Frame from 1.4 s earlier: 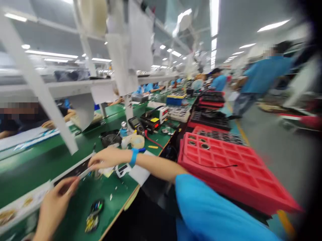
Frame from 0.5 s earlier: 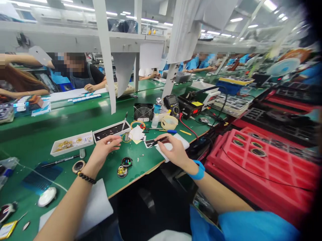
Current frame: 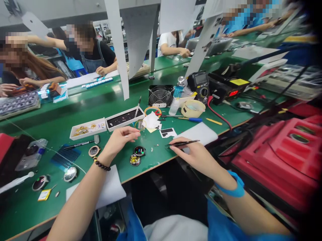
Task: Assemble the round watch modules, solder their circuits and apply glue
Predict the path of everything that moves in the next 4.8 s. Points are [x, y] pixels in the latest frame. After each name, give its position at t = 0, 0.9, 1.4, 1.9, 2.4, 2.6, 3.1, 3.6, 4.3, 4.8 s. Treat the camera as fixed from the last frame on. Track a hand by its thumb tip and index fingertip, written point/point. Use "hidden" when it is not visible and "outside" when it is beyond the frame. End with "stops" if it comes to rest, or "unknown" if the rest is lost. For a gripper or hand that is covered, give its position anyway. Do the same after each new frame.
black metal tweezers: [182, 143] [170, 146] [167, 146] [167, 147] [177, 152] [173, 155] [177, 158] [171, 158] [169, 157] [169, 156]
open round watch module with yellow circuit: [135, 160] [135, 160] [135, 160] [135, 160] [136, 160] [144, 160] [148, 157] stops
left hand: [142, 134]/[140, 133] [147, 144]/[145, 143] [148, 145]/[146, 144] [148, 146]/[147, 145] [134, 167]/[136, 155] [143, 164]/[142, 154] [149, 162]/[148, 154] stops
right hand: [173, 147]/[171, 145] [156, 147]/[156, 144] [156, 147]/[156, 146] [155, 147]/[155, 146] [160, 152]/[161, 151] [158, 156]/[158, 154] [164, 160]/[164, 158] [160, 160]/[159, 157] stops

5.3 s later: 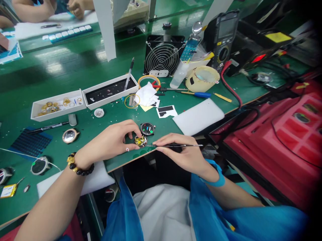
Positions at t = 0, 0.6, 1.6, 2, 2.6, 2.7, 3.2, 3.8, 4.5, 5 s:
black metal tweezers: [174, 145] [173, 147] [173, 148] [173, 149] [172, 149] [173, 149] [172, 149] [172, 149] [174, 145] [167, 147]
right hand: [157, 148]/[156, 146] [156, 149]/[155, 147] [157, 150]/[156, 149] [156, 150]/[156, 149] [156, 151]/[155, 150] [156, 151]/[155, 150] [156, 151]/[154, 150] [155, 150]/[153, 151] [154, 148]/[151, 145] [151, 148]/[147, 146]

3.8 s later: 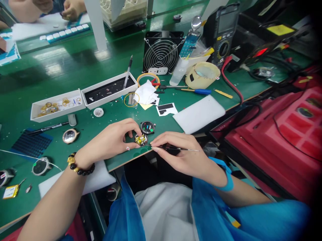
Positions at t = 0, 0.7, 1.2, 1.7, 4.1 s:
black metal tweezers: [172, 147] [175, 143] [167, 145] [164, 146] hidden
left hand: [142, 146]/[141, 138] [141, 146]/[141, 138] [140, 146]/[141, 137] [139, 146]/[139, 139] [135, 213]/[132, 208]
right hand: [155, 149]/[153, 149] [154, 147]/[151, 144] [152, 147]/[148, 145] [151, 148]/[147, 146] unknown

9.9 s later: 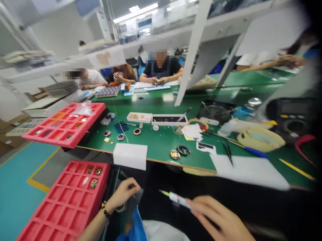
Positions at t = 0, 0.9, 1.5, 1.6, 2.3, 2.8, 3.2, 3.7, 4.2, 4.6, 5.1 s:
white glue syringe with yellow-green tip: [179, 199] [184, 193] [211, 178] [226, 170] [204, 151] [193, 149] [192, 149] [191, 150] [192, 149] [194, 149] [203, 149]
left hand: [142, 189]/[139, 191] [158, 184]/[155, 189] [165, 184]/[162, 189] [161, 175]/[159, 179] [175, 160]/[175, 148] [175, 161]/[174, 150] [175, 161]/[175, 150] stops
right hand: [193, 211]/[185, 205] [186, 195]/[184, 191] [225, 171]/[216, 165] [245, 166]/[238, 160] [227, 133]/[210, 156] [205, 136]/[200, 155] [203, 136]/[197, 156] [202, 136]/[198, 157] [204, 138]/[199, 156] [206, 138]/[203, 155] [216, 136]/[219, 150]

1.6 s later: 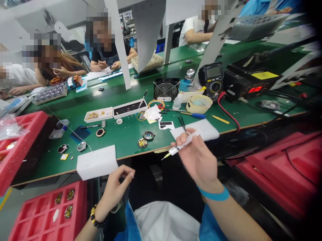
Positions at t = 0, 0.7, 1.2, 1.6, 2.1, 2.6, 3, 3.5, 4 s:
white glue syringe with yellow-green tip: [180, 145] [159, 136] [151, 136] [150, 137] [150, 137] [151, 136] [153, 135] [162, 131] [166, 127]
left hand: [133, 172]/[133, 175] [143, 149]/[141, 137] [144, 150]/[140, 139] [144, 150]/[141, 139] stops
right hand: [191, 136]/[186, 132] [171, 112]/[165, 139] [156, 120]/[158, 140] [154, 121]/[157, 141] [154, 122]/[157, 142] [156, 122]/[158, 140] [159, 121]/[161, 138] [168, 115]/[173, 128] [174, 110]/[177, 124]

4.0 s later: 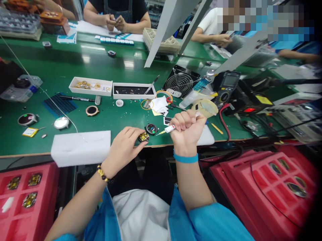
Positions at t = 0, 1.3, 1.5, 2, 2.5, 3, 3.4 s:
white glue syringe with yellow-green tip: [180, 124] [122, 95] hidden hidden hidden [126, 101] [130, 102]
left hand: [146, 143]/[146, 134] [126, 74]/[131, 75] unknown
right hand: [198, 107]/[195, 124] [145, 90]/[142, 92] [144, 94]/[143, 95] unknown

